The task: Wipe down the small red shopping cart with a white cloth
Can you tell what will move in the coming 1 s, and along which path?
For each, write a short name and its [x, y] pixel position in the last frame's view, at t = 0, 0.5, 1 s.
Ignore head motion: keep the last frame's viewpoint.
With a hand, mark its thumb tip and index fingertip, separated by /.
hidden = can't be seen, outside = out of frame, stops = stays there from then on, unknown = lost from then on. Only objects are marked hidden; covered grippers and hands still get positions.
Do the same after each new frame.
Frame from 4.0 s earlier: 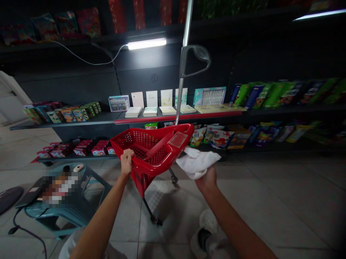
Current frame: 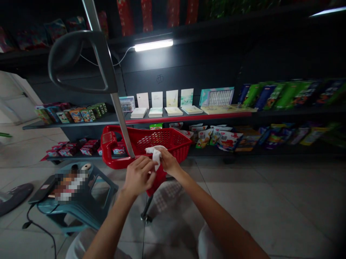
small red shopping cart: [149, 147] [152, 155] [155, 155]
white cloth: [156, 155] [170, 151] [192, 148]
left hand: [150, 168]/[156, 165] [153, 153]/[146, 157] [154, 152]/[148, 155]
right hand: [159, 157]/[153, 151] [176, 152]/[170, 147] [196, 151]/[198, 144]

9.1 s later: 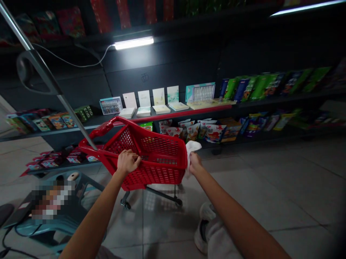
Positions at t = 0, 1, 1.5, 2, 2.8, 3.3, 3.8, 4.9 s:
small red shopping cart: [147, 157] [148, 156] [147, 156] [146, 153] [145, 154] [145, 150] stops
white cloth: [191, 151] [178, 146] [189, 142] [173, 172] [175, 164] [176, 164] [169, 171] [171, 164]
left hand: [140, 156]/[136, 162] [134, 158]/[118, 149] [134, 158]/[119, 147] [133, 156]/[121, 143] [132, 155]/[122, 142] [151, 156]/[152, 153] [154, 160]/[145, 145] [153, 163]/[153, 157]
right hand: [189, 150]/[188, 149] [183, 153]/[181, 149] [194, 139]/[190, 142] [175, 158]/[176, 164] [184, 157]/[176, 148] unknown

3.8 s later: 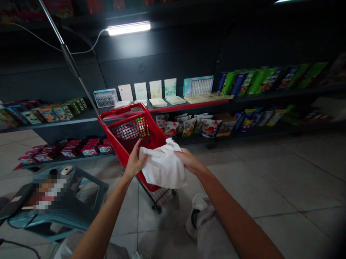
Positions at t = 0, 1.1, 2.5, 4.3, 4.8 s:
white cloth: [163, 165] [165, 158] [164, 177] [147, 165] [202, 154]
left hand: [148, 154]/[140, 139] [146, 157]/[148, 151] [143, 159]/[146, 156] [127, 159]/[133, 153] [128, 159]/[135, 154]
right hand: [172, 152]/[168, 151] [189, 151]/[188, 156] [194, 174]/[175, 166] [157, 153]/[160, 161] [197, 157]/[193, 161]

